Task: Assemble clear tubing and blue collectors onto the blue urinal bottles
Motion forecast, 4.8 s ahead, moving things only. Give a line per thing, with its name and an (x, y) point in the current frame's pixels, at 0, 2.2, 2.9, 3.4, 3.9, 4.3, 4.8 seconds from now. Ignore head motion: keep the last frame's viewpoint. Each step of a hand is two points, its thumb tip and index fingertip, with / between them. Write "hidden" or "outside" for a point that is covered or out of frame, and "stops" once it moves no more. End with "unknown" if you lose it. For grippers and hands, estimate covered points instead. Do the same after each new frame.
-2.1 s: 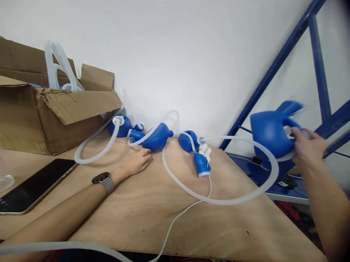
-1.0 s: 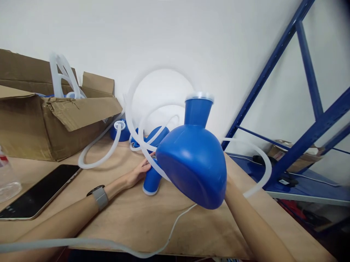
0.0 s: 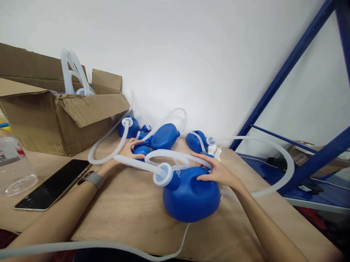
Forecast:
blue urinal bottle with handle: (191, 194) (192, 177) stops
blue cylindrical collector: (142, 151) (154, 152) (151, 153) (149, 153) (157, 147) (160, 148) (159, 151)
clear corrugated tube with lid: (134, 162) (153, 165) stops
white plastic ring: (164, 175) (182, 173) stops
white plastic ring: hidden (143, 153) (139, 155) (143, 151) (146, 148) (151, 148) (149, 150)
left hand: (146, 156)/(145, 141) (146, 143)/(145, 145) (137, 139)/(139, 145) unknown
right hand: (195, 178)/(190, 153) (167, 158)/(167, 158) (162, 159)/(165, 159) (163, 160)/(164, 160) (171, 152)/(173, 154) (170, 153)/(170, 151) (170, 156)/(173, 158)

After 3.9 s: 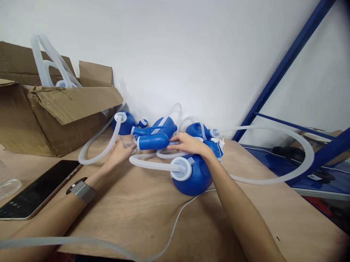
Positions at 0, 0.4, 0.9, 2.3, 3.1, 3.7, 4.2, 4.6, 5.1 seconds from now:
blue cylindrical collector: (153, 142) (155, 143) (153, 146) (131, 133) (129, 135) (125, 138) (132, 132) (138, 138) (140, 140)
clear corrugated tube with lid: (150, 165) (149, 166) (148, 165) (139, 191) (142, 191) (141, 193) (142, 184) (143, 180) (143, 179)
white plastic ring: (138, 143) (140, 143) (136, 146) (128, 154) stops
left hand: (136, 141)/(130, 137) (143, 139)/(139, 148) (144, 141)/(132, 149) (159, 149)/(158, 154) (157, 150)/(153, 161) (159, 148)/(156, 162) (134, 130)/(127, 125) (142, 136)/(130, 128) (144, 142)/(131, 133)
right hand: (167, 147)/(171, 149) (167, 148)/(167, 146) (167, 151)/(171, 153) (150, 144)/(148, 141) (152, 146)/(148, 144) (152, 145)/(145, 143) (155, 143)/(153, 144) (157, 146)/(155, 146) (153, 149)/(162, 149)

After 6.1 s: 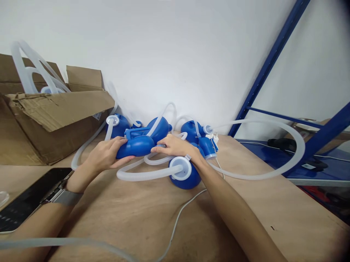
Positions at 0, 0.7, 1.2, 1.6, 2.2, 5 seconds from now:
blue urinal bottle with handle: (185, 169) (185, 169) (185, 169) (185, 169) (193, 172) hidden
blue cylindrical collector: (136, 147) (120, 137) (135, 153) (135, 152) (121, 142) (121, 142)
clear corrugated tube with lid: (138, 176) (146, 177) (144, 178) (144, 178) (177, 168) (150, 122)
left hand: (133, 154)/(126, 141) (119, 130)/(119, 141) (134, 146)/(132, 139) (135, 140)/(134, 142) (162, 162)/(186, 154) (180, 139)/(185, 146)
right hand: (149, 150)/(166, 152) (158, 141)/(172, 145) (166, 137)/(163, 137) (164, 149)/(179, 153) (166, 142)/(175, 144) unknown

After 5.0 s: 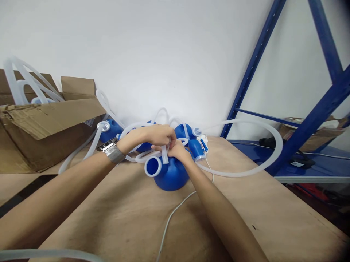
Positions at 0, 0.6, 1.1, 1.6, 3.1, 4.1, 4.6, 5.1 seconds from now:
clear corrugated tube with lid: (131, 127) (116, 160) (83, 169) (122, 207) stops
white plastic ring: hidden (152, 167) (153, 163) (154, 163) (139, 161) (141, 159) (137, 161) (125, 159)
left hand: (163, 142)/(169, 149) (129, 141)/(136, 132) (108, 148)/(122, 149) (107, 158)/(110, 157) (139, 168)/(138, 170) (149, 160)/(135, 167) (148, 168)/(136, 170) (130, 166)/(114, 170)

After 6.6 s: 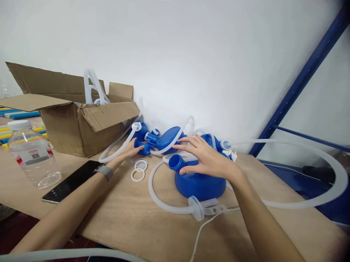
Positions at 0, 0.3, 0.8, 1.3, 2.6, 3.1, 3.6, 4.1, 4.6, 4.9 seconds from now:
blue urinal bottle with handle: (200, 181) (200, 181) (200, 181) (200, 181) (200, 181) (199, 179) (199, 176) (196, 175) (196, 176) (198, 178)
blue cylindrical collector: hidden (142, 147) (152, 142) (168, 144) (186, 141) (184, 142) (180, 140) (186, 139) (183, 139) (186, 140)
white plastic ring: (141, 165) (141, 165) (141, 165) (141, 165) (176, 162) (178, 164) (177, 168) (175, 163) stops
right hand: (178, 173)/(171, 148) (179, 169)/(172, 152) (173, 163)/(168, 142) (173, 150)/(174, 134) (191, 142)/(190, 136) (190, 142)/(189, 137) (188, 140)/(187, 136) (192, 140)/(191, 137) (188, 141)/(188, 136) (192, 142)/(191, 137)

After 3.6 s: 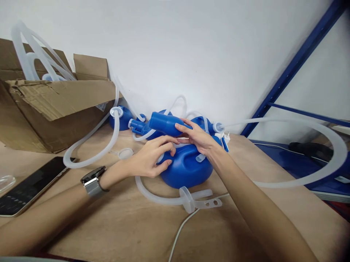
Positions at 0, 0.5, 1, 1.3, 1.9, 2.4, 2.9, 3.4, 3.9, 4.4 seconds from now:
blue cylindrical collector: (167, 124) (174, 122) (169, 123) (173, 124) (178, 122) stops
left hand: (172, 159)/(174, 157) (172, 129)/(175, 153) (180, 139)/(175, 156) (175, 130)/(174, 151) (162, 144)/(170, 147) (164, 144)/(167, 146) (165, 158)/(165, 151) (155, 146)/(170, 145) (158, 146)/(166, 146) (140, 150)/(143, 146)
right hand: (174, 123)/(174, 118) (180, 124)/(180, 120) (174, 124)/(175, 118) (179, 126)/(180, 120) (185, 122)/(185, 120) stops

